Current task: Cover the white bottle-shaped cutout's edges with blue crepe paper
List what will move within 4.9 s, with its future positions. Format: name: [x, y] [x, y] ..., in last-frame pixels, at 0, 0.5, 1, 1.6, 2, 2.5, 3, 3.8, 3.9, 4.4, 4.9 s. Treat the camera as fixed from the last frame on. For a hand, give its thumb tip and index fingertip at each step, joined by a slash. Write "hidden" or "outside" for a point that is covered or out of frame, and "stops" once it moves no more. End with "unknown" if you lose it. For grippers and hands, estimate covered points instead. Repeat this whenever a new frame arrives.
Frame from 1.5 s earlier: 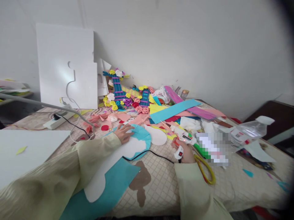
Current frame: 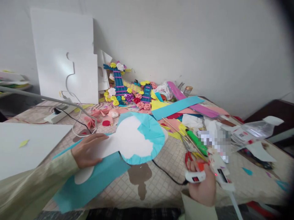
white bottle-shaped cutout with blue crepe paper: [115, 143] [113, 164] [114, 168] [116, 170] [115, 178] [116, 182] stops
white hot glue gun: [218, 169] [198, 111] [180, 118] [175, 119] stops
left hand: [101, 156]/[107, 138] [98, 173]/[109, 158] [137, 147]/[142, 136] [139, 149]/[141, 152] [138, 159]/[141, 155] [148, 154]/[148, 155] [147, 157]/[150, 157] [149, 153]/[154, 152] [148, 153]/[154, 150] [152, 160]/[153, 153] [149, 158]/[150, 161]
right hand: [205, 164]/[200, 166] [193, 109]/[187, 108] [175, 118]/[171, 117] [170, 118]/[167, 119] stops

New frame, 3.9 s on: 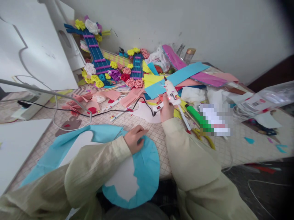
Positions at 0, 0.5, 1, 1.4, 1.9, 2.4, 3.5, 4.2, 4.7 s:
white bottle-shaped cutout with blue crepe paper: [112, 171] [111, 172] [110, 171] [110, 170] [109, 168] [108, 169] [103, 164] [99, 155] [100, 160]
left hand: [142, 138]/[149, 133] [147, 145]/[147, 137] [143, 144]/[145, 146] [144, 141]/[144, 143] [144, 142]/[144, 146] [146, 140]/[144, 140] [141, 157]/[146, 153] [139, 141]/[138, 143] [140, 154]/[142, 148]

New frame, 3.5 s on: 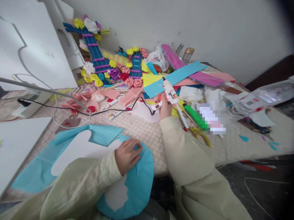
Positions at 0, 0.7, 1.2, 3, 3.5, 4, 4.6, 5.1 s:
white bottle-shaped cutout with blue crepe paper: [102, 160] [98, 152] [99, 157] [94, 154] [115, 134] [144, 105] [80, 155] [86, 156]
white hot glue gun: [170, 93] [169, 94] [167, 94] [145, 117] stops
left hand: [139, 154]/[144, 150] [137, 138]/[136, 141] [138, 151]/[140, 146] [99, 189]/[103, 177] unknown
right hand: [164, 94]/[159, 95] [163, 94]/[159, 95] [161, 94]/[157, 97] [155, 141]/[155, 136] unknown

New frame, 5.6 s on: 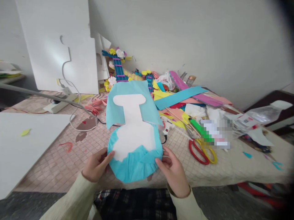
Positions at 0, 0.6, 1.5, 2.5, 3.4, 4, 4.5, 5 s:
white bottle-shaped cutout with blue crepe paper: [134, 127] [130, 131] [126, 128] [125, 127] [125, 127] [124, 128] stops
left hand: [115, 152]/[112, 159] [144, 155]/[149, 144] [145, 150]/[148, 147] [145, 147]/[148, 146] [145, 148]/[149, 148] [145, 148]/[147, 150] [145, 152]/[147, 153] [145, 151]/[144, 156]
right hand: [158, 158]/[161, 146] [152, 159]/[151, 153] [152, 158]/[151, 150] [153, 154]/[151, 149] [151, 148]/[154, 148] [151, 147]/[153, 150] [151, 145]/[153, 149] [148, 147]/[148, 148]

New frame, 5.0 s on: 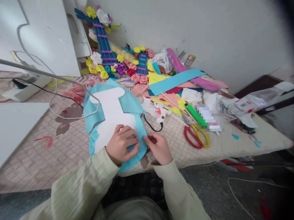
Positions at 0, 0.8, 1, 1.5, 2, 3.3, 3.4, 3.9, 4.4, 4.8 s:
left hand: [139, 142]/[138, 146] [125, 166]/[136, 153] [127, 167]/[137, 153] [134, 166]/[141, 151] [135, 165]/[141, 149] [139, 160]/[144, 146] [139, 160]/[144, 147] stops
right hand: [143, 137]/[143, 138] [144, 139]/[143, 139] [143, 140]/[143, 138] [144, 142]/[143, 134] [146, 143]/[142, 143] [150, 149]/[147, 137] [148, 149]/[144, 138] [146, 151]/[142, 140] [142, 155]/[138, 141] [142, 155]/[138, 140]

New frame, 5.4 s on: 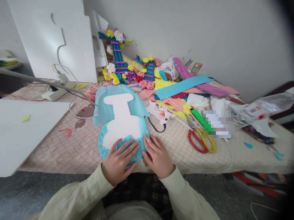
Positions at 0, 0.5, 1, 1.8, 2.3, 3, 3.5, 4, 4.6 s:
white bottle-shaped cutout with blue crepe paper: [123, 120] [121, 121] [121, 121] [151, 147] [129, 168] [100, 155] [102, 155] [102, 155] [103, 152]
white hot glue gun: [160, 113] [160, 113] [160, 113] [160, 113] [160, 113] [160, 113] [160, 113] [171, 105] [167, 104]
left hand: [135, 161]/[141, 147] [104, 152]/[105, 139] [99, 171]/[104, 163] [77, 143]/[84, 131] unknown
right hand: [144, 152]/[142, 139] [145, 148]/[141, 137] [158, 135]/[156, 133] [203, 148]/[205, 145] [172, 141]/[170, 139] [132, 121]/[126, 114] [165, 114]/[165, 125] [169, 113]/[170, 113] [163, 109]/[161, 111]

